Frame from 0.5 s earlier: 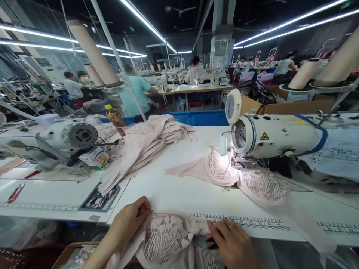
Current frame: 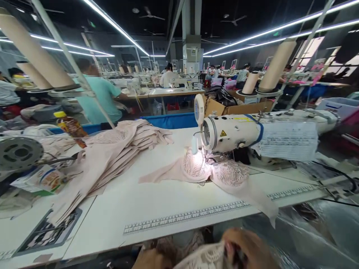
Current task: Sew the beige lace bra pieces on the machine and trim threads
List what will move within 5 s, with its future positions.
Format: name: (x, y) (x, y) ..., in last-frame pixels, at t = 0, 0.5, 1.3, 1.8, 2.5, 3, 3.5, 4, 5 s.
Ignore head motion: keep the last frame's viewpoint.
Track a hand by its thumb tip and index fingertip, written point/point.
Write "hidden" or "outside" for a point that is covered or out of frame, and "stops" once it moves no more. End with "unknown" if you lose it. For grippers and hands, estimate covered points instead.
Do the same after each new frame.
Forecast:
small dark thread snips: (214, 222) (238, 209) (226, 169) (222, 175) (220, 175) (219, 176) (220, 168) (221, 175) (217, 175)

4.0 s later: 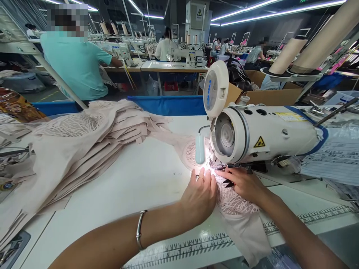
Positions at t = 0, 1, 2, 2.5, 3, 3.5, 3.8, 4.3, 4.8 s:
beige lace bra piece: (217, 178) (210, 182) (202, 176) (201, 174) (198, 168) (198, 166) (196, 164) (194, 164) (191, 161)
small dark thread snips: (229, 183) (224, 184) (227, 186) (226, 187) (226, 188) (227, 189) (228, 189) (231, 192) (231, 189)
left hand: (213, 190)/(214, 175) (202, 175)/(209, 173) (207, 178)/(205, 182) (206, 179)/(206, 182) (206, 178)/(205, 183) (204, 177)/(207, 180) (210, 184)/(206, 179) (208, 185)/(214, 185) (203, 178)/(210, 178)
right hand: (236, 182)/(214, 170) (230, 180)/(214, 173) (234, 180)/(215, 177) (232, 179)/(213, 176) (229, 179)/(215, 179) (231, 178)/(216, 179) (230, 179)/(215, 179) (227, 180)/(215, 181) (235, 180)/(218, 180)

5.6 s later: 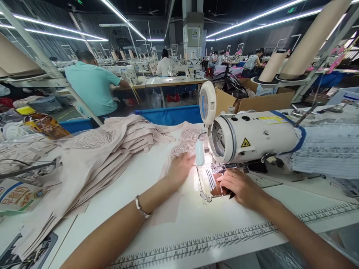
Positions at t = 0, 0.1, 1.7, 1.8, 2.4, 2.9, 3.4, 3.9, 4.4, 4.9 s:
beige lace bra piece: (93, 140) (93, 140) hidden (169, 210) (202, 239) (205, 236) (202, 231) (201, 229) (191, 243) (196, 240)
small dark thread snips: (232, 194) (236, 207) (263, 230) outside (227, 237) (215, 220) (212, 221) (209, 214) (200, 252) (213, 239)
left hand: (189, 162)/(192, 158) (165, 153)/(163, 142) unknown
right hand: (235, 184)/(222, 189) (237, 192)/(224, 197) (239, 222)/(226, 238) outside (215, 248)/(207, 255) (202, 220)/(211, 234) (199, 217)/(210, 232) (196, 218)/(209, 228) (186, 248)/(204, 264) (198, 243)/(218, 253)

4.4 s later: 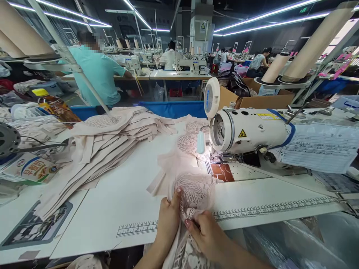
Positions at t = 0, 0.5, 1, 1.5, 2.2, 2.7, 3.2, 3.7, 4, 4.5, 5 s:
beige lace bra piece: (190, 214) (194, 212) (210, 208) (225, 191) (227, 201) (226, 199) (226, 198) (226, 198) (226, 198) (227, 197) (220, 191)
small dark thread snips: (196, 223) (207, 213) (236, 210) (221, 164) (220, 175) (217, 177) (216, 176) (216, 176) (217, 176) (222, 174) (216, 171)
left hand: (182, 181)/(179, 198) (182, 180)/(181, 179) (207, 202)/(213, 195) (213, 178)/(218, 177) (219, 189)/(214, 174) (216, 188)/(214, 174) (217, 187)/(214, 167) (218, 186)/(213, 167) (217, 186)/(213, 167) (212, 190)/(217, 181) (205, 174)/(207, 180)
right hand: (185, 219)/(198, 232) (195, 215)/(211, 224) (230, 201)/(232, 209) (217, 165)/(220, 172) (221, 173)/(218, 172) (221, 174)/(212, 165) (222, 175)/(212, 165) (222, 175)/(212, 165) (222, 176)/(213, 164) (224, 173)/(216, 167) (222, 170)/(213, 167)

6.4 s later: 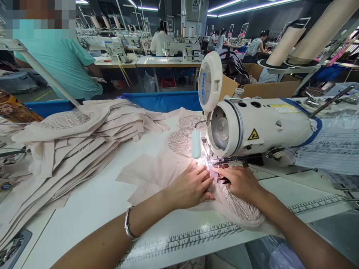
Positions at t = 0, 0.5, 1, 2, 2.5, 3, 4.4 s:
beige lace bra piece: (217, 190) (216, 188) (216, 189) (216, 185) (218, 186) (218, 185) (217, 182)
small dark thread snips: (225, 180) (225, 176) (233, 180) (225, 175) (234, 183) (236, 188) (232, 184)
left hand: (216, 198)/(210, 182) (216, 195)/(209, 177) (219, 198)/(207, 181) (214, 187)/(209, 178) (214, 188)/(207, 184) (213, 185)/(216, 175) (215, 186)/(208, 175)
right hand: (230, 179)/(211, 168) (228, 175)/(211, 168) (227, 180)/(226, 176) (230, 176)/(211, 167) (240, 181)/(227, 174) (244, 185)/(222, 177) (238, 176)/(217, 175)

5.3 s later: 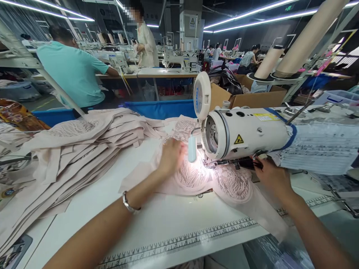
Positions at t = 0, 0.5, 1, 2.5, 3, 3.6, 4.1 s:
beige lace bra piece: (183, 132) (178, 136) (140, 131) outside outside outside outside
small dark thread snips: (257, 163) (249, 176) (238, 194) hidden hidden outside outside
left hand: (181, 149)/(182, 151) (172, 140)/(166, 136) (115, 113)/(126, 109) outside/(170, 251) unknown

